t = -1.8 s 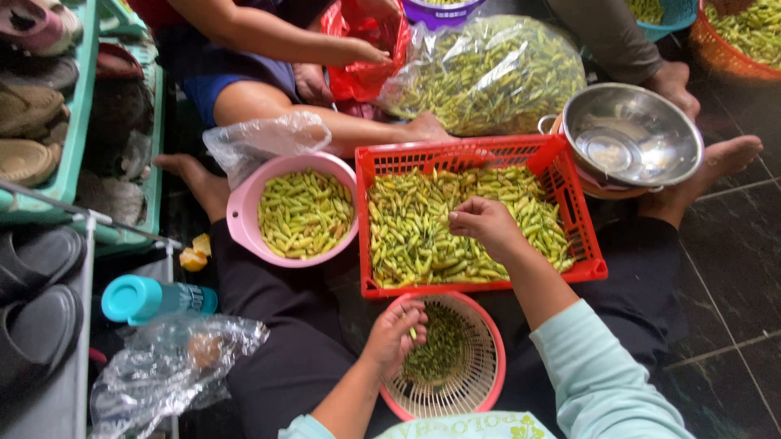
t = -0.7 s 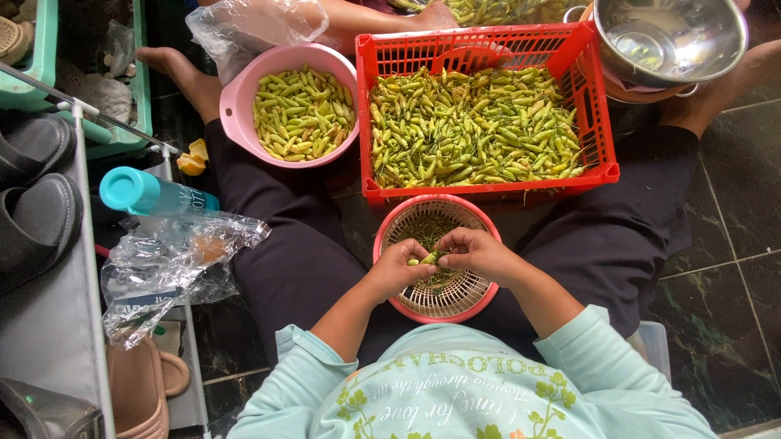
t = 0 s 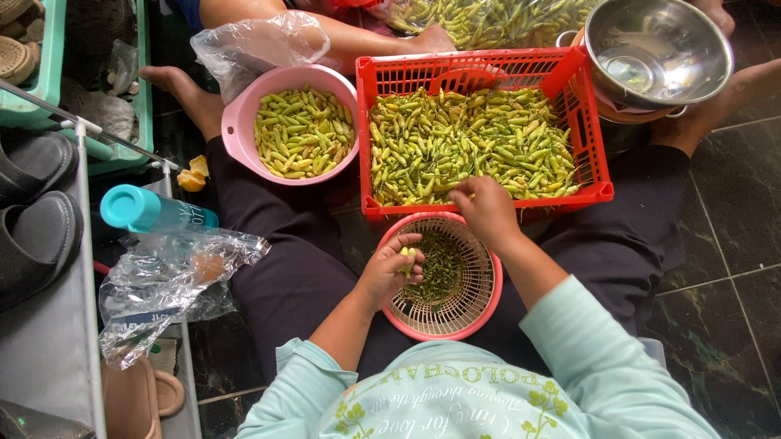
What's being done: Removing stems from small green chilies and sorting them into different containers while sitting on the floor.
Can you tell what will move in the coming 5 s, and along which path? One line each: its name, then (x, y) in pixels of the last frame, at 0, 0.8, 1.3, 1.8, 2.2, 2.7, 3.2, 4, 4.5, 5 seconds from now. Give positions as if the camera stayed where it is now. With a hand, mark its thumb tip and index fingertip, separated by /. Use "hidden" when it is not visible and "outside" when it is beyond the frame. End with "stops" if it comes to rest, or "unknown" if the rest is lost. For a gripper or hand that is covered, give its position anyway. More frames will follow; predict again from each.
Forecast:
small green chili: (447, 188) (420, 251) hidden hidden hidden hidden hidden hidden hidden hidden
left hand: (413, 257)/(419, 237) (418, 247)/(421, 247) (399, 235)/(404, 238) (422, 247)/(421, 237) (415, 245)/(420, 243) (408, 244)/(407, 236) (427, 263)/(421, 252) (350, 187)/(357, 176) (419, 225)/(403, 198) (421, 244)/(419, 241)
right hand: (449, 197)/(454, 194) (432, 254)/(434, 257) (444, 179)/(445, 174) (425, 232)/(427, 233) (440, 221)/(434, 223) (424, 181)/(420, 168) (435, 232)/(433, 239) (419, 164)/(410, 163) (420, 194)/(423, 190) (444, 240)/(443, 237)

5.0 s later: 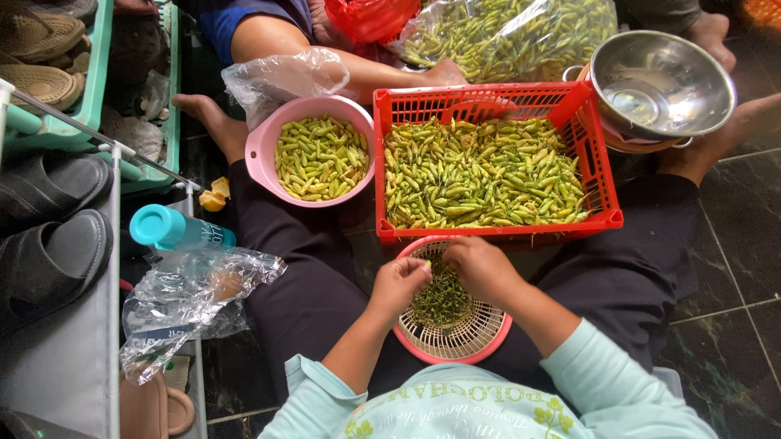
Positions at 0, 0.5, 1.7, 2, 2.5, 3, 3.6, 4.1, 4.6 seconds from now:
small green chili: hidden hidden hidden (432, 262) (402, 260) hidden hidden hidden hidden
small green chili: hidden hidden hidden hidden hidden hidden (437, 253) (456, 292) (441, 294)
left hand: (431, 269)/(429, 266) (420, 261)/(421, 260) (422, 257)/(423, 255) (432, 265)/(428, 263) (428, 252)/(423, 252) (352, 181)/(344, 162) (440, 272)/(438, 250) (448, 288)/(451, 288) (438, 287)/(439, 282)
right hand: (454, 266)/(452, 263) (439, 208)/(445, 203) (453, 201)/(458, 200) (444, 274)/(445, 273) (445, 298)/(447, 296) (451, 185)/(440, 178) (447, 249)/(441, 246) (468, 287)/(460, 281) (457, 294)/(455, 295)

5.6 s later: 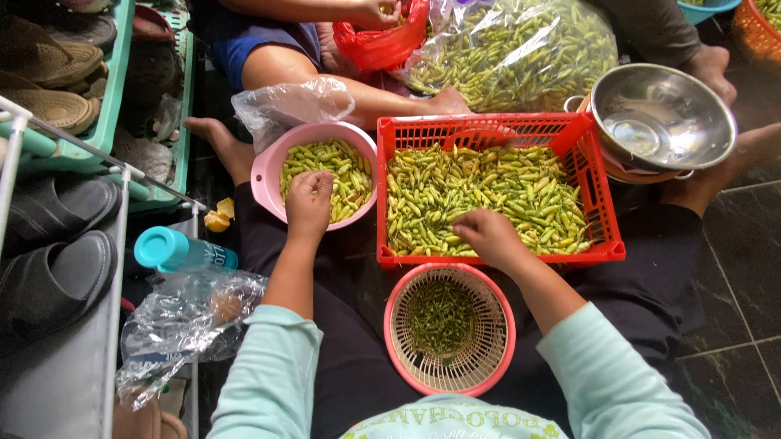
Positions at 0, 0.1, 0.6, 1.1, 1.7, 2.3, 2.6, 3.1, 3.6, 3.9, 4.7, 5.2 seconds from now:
small green chili: hidden hidden hidden (439, 320) (420, 292) (401, 265) (401, 272) hidden hidden hidden hidden hidden
small green chili: hidden hidden hidden hidden hidden (440, 219) (412, 261) (415, 318) (422, 321) (421, 319) stops
left hand: (335, 179)/(333, 180) (333, 180)/(332, 174) (381, 218)/(371, 207) (440, 331)/(438, 329) (420, 299)/(425, 307) (410, 268)/(410, 253) (423, 261)/(422, 247) (430, 322)/(434, 317) (422, 310)/(424, 299) (418, 306)/(420, 296) (404, 299)/(412, 290) (437, 325)/(436, 307)
right hand: (454, 233)/(453, 231) (441, 193)/(441, 193) (417, 197)/(420, 192) (453, 312)/(448, 307) (429, 208)/(435, 206) (443, 231)/(445, 219) (417, 284)/(418, 265) (427, 313)/(434, 313) (427, 336)/(432, 338) (432, 332)/(432, 335) (443, 328)/(446, 334) (452, 317)/(449, 318)

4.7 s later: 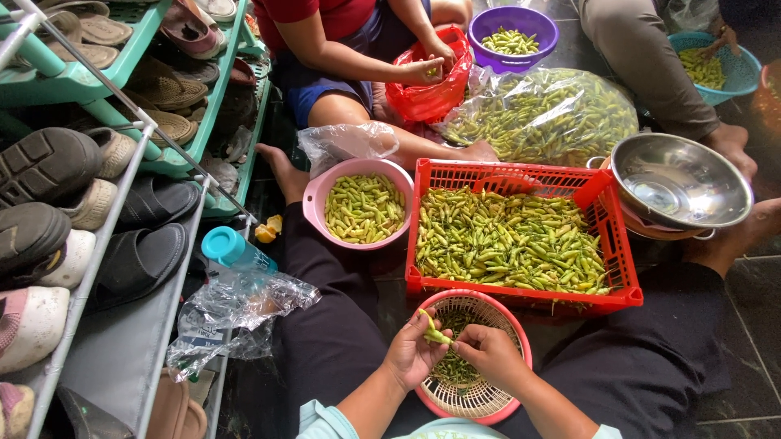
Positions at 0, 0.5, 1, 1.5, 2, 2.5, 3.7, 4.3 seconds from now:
small green chili: (438, 337) (439, 332) (387, 256) hidden hidden hidden hidden hidden
handful of green chilies: hidden hidden hidden hidden hidden (473, 218) (437, 342) (437, 335)
left hand: (424, 315)/(432, 309) (452, 342)/(452, 327) (379, 253)/(381, 240) (396, 262)/(388, 249) (442, 299)/(431, 263) (444, 289)/(428, 258) (436, 316)/(443, 312) (437, 308)/(445, 311)
right hand: (457, 348)/(459, 355) (466, 340)/(464, 342) (467, 353)/(458, 343) (480, 263)/(475, 258) (447, 207)/(466, 202) (466, 225)/(466, 221) (457, 320)/(455, 312) (468, 323)/(465, 314)

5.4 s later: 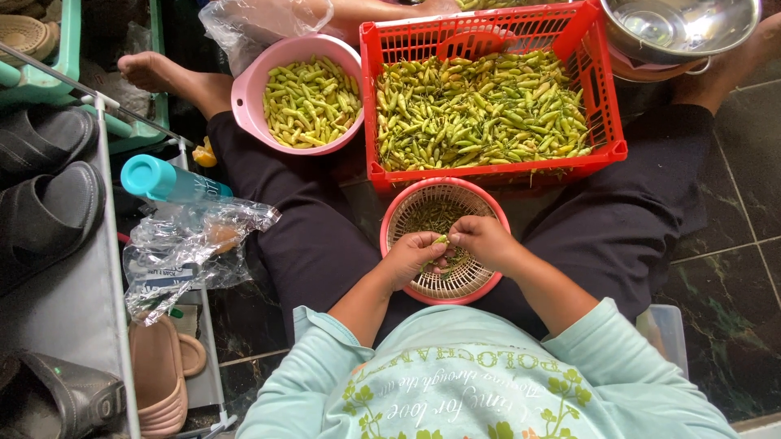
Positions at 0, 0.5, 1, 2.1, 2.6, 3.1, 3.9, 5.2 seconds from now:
handful of green chilies: (438, 243) (417, 246) (415, 250) (417, 245) (422, 247) (421, 234) (390, 233) (414, 236)
left hand: (444, 244)/(449, 242) (417, 222)/(434, 216) (398, 213)/(438, 212) (410, 227)/(420, 224) (417, 234)/(423, 232) (438, 239)/(432, 227) (391, 222)/(395, 201) (411, 219)/(423, 215)
right hand: (453, 240)/(451, 241) (426, 247)/(421, 245) (422, 253)/(424, 245) (440, 228)/(438, 213) (433, 234)/(435, 226) (439, 230)/(443, 218) (416, 227)/(423, 219) (433, 233)/(436, 233)

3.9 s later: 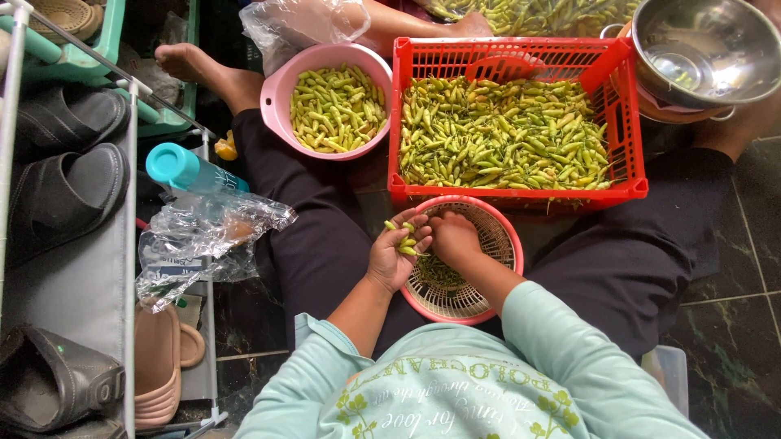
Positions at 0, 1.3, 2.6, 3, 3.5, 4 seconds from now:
handful of green chilies: (404, 240) (428, 246) (428, 245) (414, 234) hidden hidden
left hand: (406, 230)/(412, 210) (426, 229)/(437, 226) (442, 243)/(439, 239) (413, 221)/(409, 222) (318, 82)/(308, 87) (444, 195)/(440, 186)
right hand: (427, 237)/(435, 229) (447, 244)/(450, 245) (454, 252)/(451, 249) (465, 244)/(465, 253) (481, 173)/(482, 166) (480, 124)/(481, 127)

